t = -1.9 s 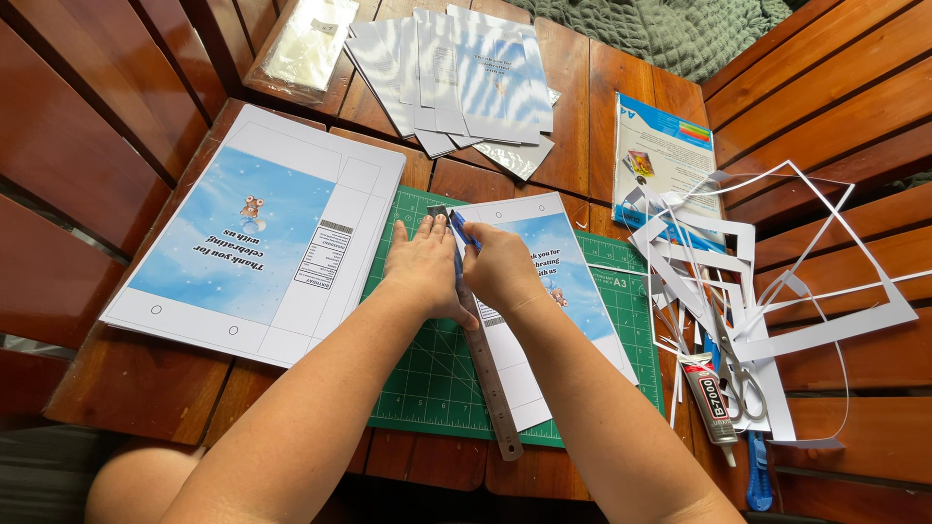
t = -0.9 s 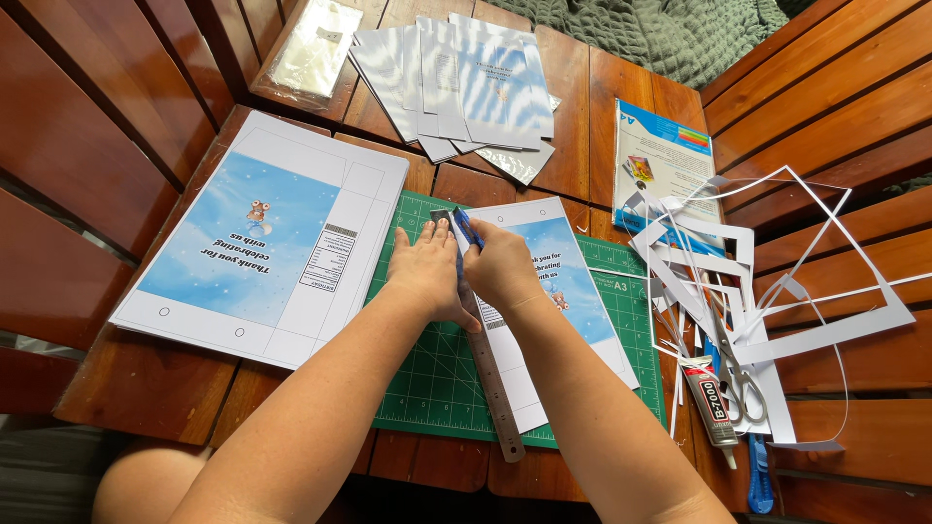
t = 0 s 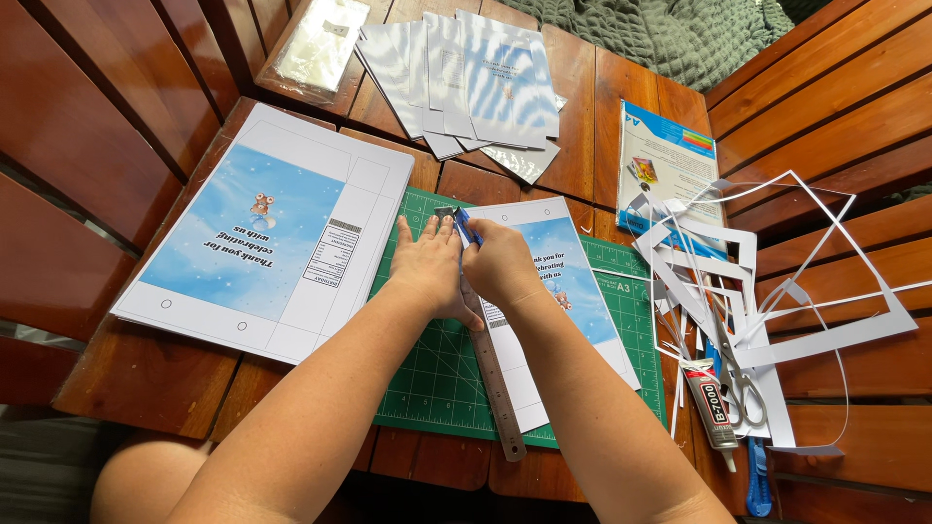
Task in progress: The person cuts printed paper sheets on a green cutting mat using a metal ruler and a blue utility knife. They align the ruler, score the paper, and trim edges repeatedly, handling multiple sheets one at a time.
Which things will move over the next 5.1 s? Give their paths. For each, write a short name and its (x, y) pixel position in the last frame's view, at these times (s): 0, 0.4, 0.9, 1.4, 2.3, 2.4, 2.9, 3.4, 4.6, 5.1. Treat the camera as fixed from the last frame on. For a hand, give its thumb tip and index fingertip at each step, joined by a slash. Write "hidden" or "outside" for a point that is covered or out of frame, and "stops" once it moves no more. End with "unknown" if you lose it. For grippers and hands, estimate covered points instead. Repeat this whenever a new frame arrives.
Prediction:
blue utility knife: (466, 231) (469, 239) (471, 246) (472, 250) (474, 253) (474, 253) (474, 254) (532, 265) (527, 417) (523, 416)
left hand: (490, 331)/(457, 234) (490, 328)/(459, 234) (489, 327)/(458, 236) (489, 328)/(457, 235) (490, 328)/(457, 237) (490, 327)/(458, 237) (489, 327)/(457, 236) (492, 332)/(458, 238) (497, 403)/(468, 275) (499, 403)/(470, 278)
right hand: (477, 241)/(473, 218) (477, 250)/(473, 226) (479, 260)/(475, 233) (482, 265)/(477, 238) (484, 268)/(477, 242) (484, 269)/(477, 242) (482, 269)/(477, 241) (540, 301)/(521, 269) (536, 451)/(532, 402) (532, 446)/(529, 401)

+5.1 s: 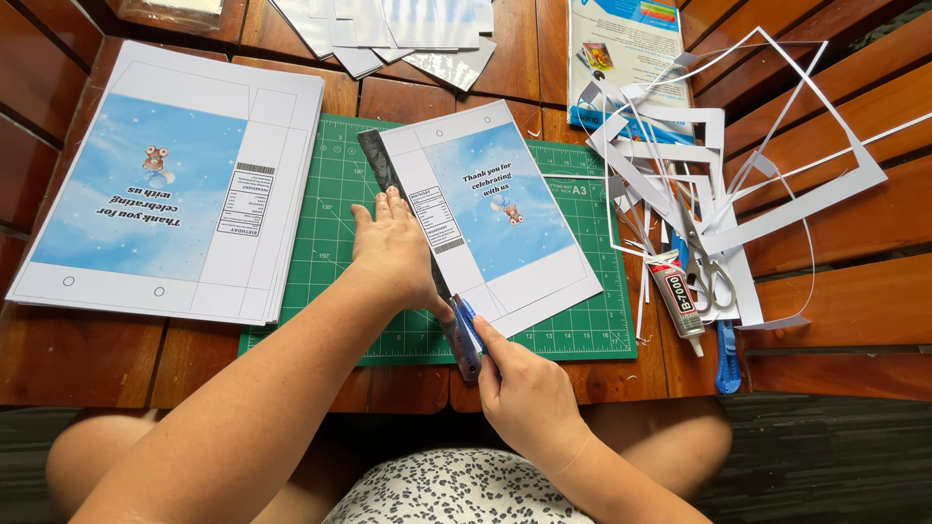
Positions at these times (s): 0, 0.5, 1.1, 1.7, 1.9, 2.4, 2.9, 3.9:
blue utility knife: (473, 333) (477, 342) (481, 347) (479, 331) (476, 331) (473, 337) (480, 352) (485, 366)
left hand: (454, 326)/(406, 203) (455, 326)/(407, 206) (458, 319)/(416, 226) (460, 335)/(418, 230) stops
right hand: (485, 361)/(479, 318) (492, 374)/(482, 330) (496, 381)/(486, 336) (490, 364)/(483, 318) (484, 363)/(481, 318) (482, 367)/(478, 324) (492, 387)/(485, 342) (501, 402)/(490, 355)

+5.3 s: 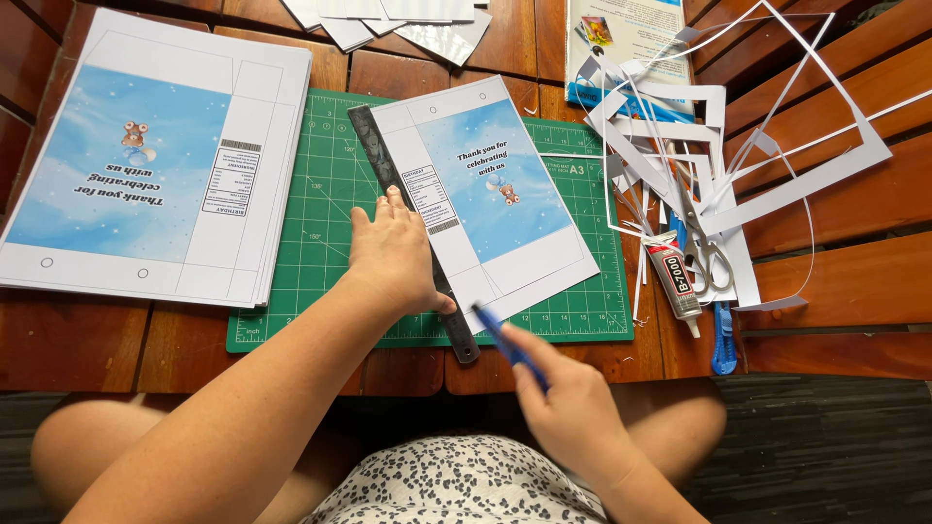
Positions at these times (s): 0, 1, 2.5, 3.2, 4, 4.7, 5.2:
metal ruler: (414, 229) (408, 229) (409, 236) (410, 247) stops
blue utility knife: (511, 348) (530, 235) stops
left hand: (457, 314)/(410, 214) (446, 289)/(445, 295) (310, 142)/(318, 116) (370, 161)/(341, 101) (375, 110)/(372, 93) (374, 99)/(372, 89) (370, 89)/(371, 92)
right hand: (522, 371)/(503, 327) (528, 258)/(512, 239) (523, 256)/(536, 215) stops

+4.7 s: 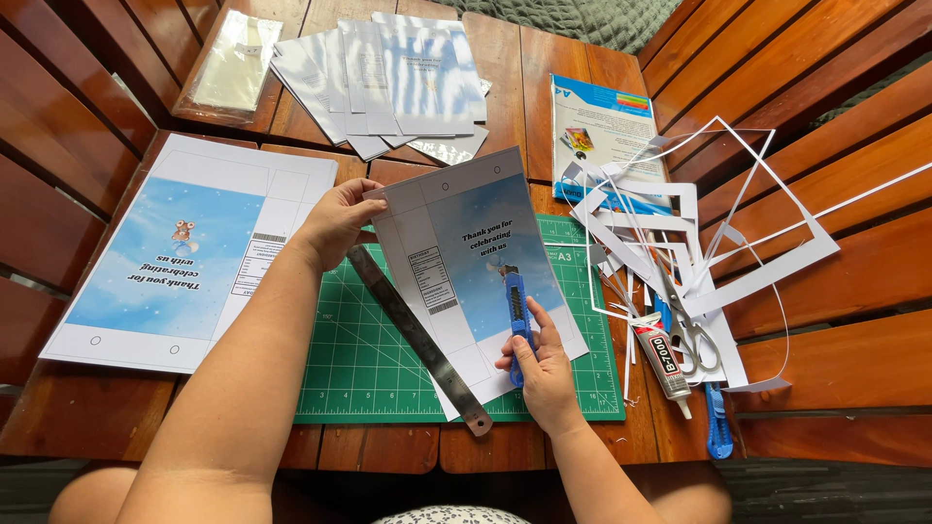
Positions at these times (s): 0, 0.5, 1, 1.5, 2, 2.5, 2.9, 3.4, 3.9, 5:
metal ruler: (414, 333) (414, 333) (414, 333) (414, 333) (414, 333) (414, 333) (414, 333) (414, 333) (404, 327) (538, 358)
blue utility knife: (517, 320) (518, 319) (524, 311) (502, 194) (494, 189) (539, 153) (768, 238) (505, 399) (469, 387) (598, 468)
printed thank-you sheet: (476, 277) (477, 275) (482, 281) (523, 296) (519, 297) (519, 307) (516, 302) (520, 306) (515, 303) (431, 264)
left hand: (386, 204)/(386, 195) (384, 196)/(385, 198) (411, 211)/(412, 207) (483, 197)/(482, 200) (486, 201)/(487, 204) (488, 216)/(487, 220) (451, 203)/(460, 210) (455, 285)/(446, 279) (447, 276)/(445, 270) (348, 255)/(344, 222)
right hand: (518, 339)/(528, 300) (518, 338)/(530, 298) (514, 336)/(511, 312) (488, 196)/(489, 174) (488, 193)/(489, 173) (530, 165)/(538, 140) (745, 244)/(758, 280) (485, 413)/(504, 391) (461, 424)/(473, 384) (562, 472)/(558, 438)

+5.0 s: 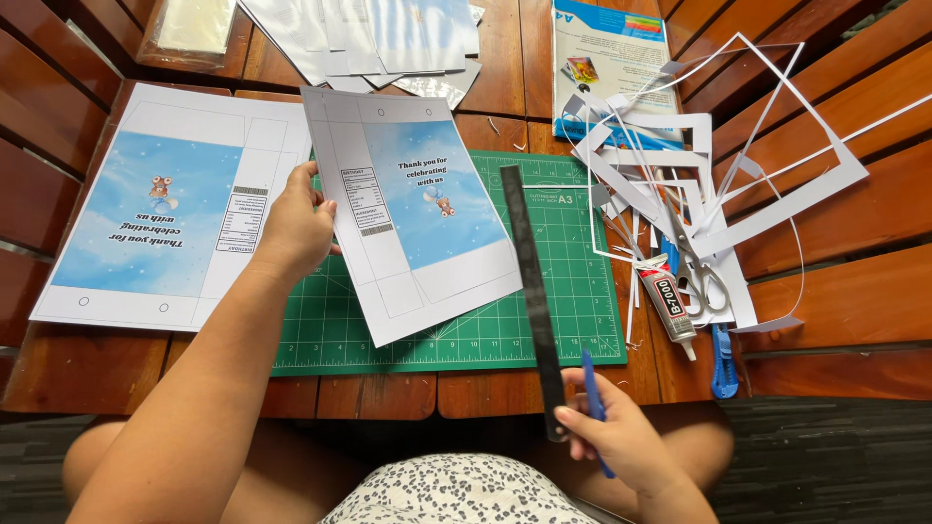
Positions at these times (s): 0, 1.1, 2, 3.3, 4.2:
metal ruler: (534, 303) (524, 308) (524, 306) (524, 307) (518, 312)
blue utility knife: (596, 409) (588, 399) (578, 400) (580, 398) (626, 385)
left hand: (329, 202)/(323, 167) (509, 278)/(502, 230) (510, 273)/(507, 231) (510, 275)/(505, 233) (506, 280)/(499, 243)
right hand: (559, 413)/(556, 381) (555, 411)/(550, 372) (550, 409)/(544, 370) (551, 410)/(545, 370) (607, 378)/(600, 340)

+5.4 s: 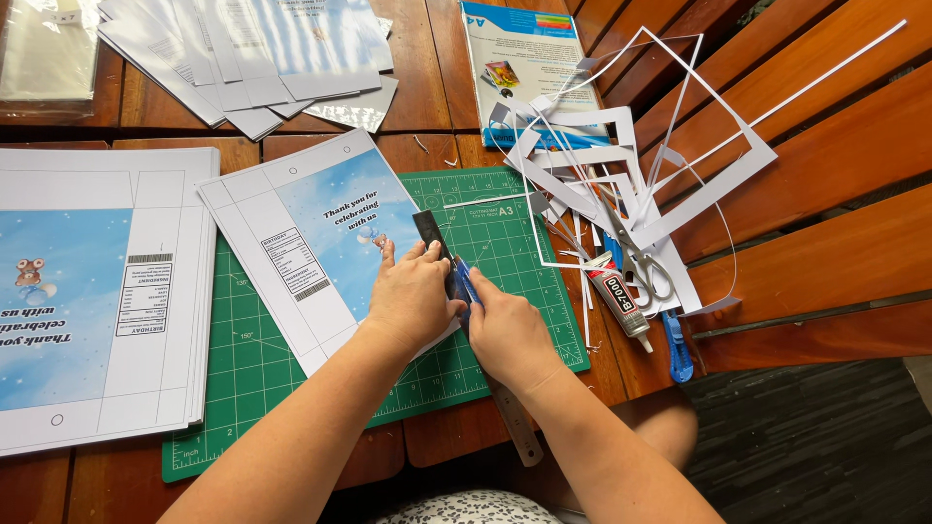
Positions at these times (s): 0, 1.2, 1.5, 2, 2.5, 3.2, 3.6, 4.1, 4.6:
metal ruler: (475, 338) (476, 336) (475, 337) (476, 336) (475, 337) (476, 321) (529, 305) (541, 303) (455, 304)
blue utility knife: (467, 285) (471, 299) (477, 310) (482, 320) (509, 327) (546, 392) (608, 399) (601, 390) (498, 380)
printed thank-you sheet: (331, 253) (329, 251) (330, 250) (331, 250) (335, 252) (344, 264) (354, 262) (372, 331) (382, 342)
left hand: (461, 306)/(450, 264) (461, 304)/(449, 266) (463, 304)/(447, 266) (460, 306)/(448, 268) (461, 306)/(448, 269) (419, 270)/(387, 221) (319, 197)/(257, 161) (314, 203)/(322, 201) (316, 228)/(323, 232)
right hand: (478, 309)/(472, 273) (486, 324)/(477, 292) (491, 333)/(481, 300) (495, 346)/(486, 315) (512, 354)/(509, 311) (526, 432)/(547, 433) (582, 431)/(583, 408) (567, 422)/(572, 401) (492, 402)/(499, 371)

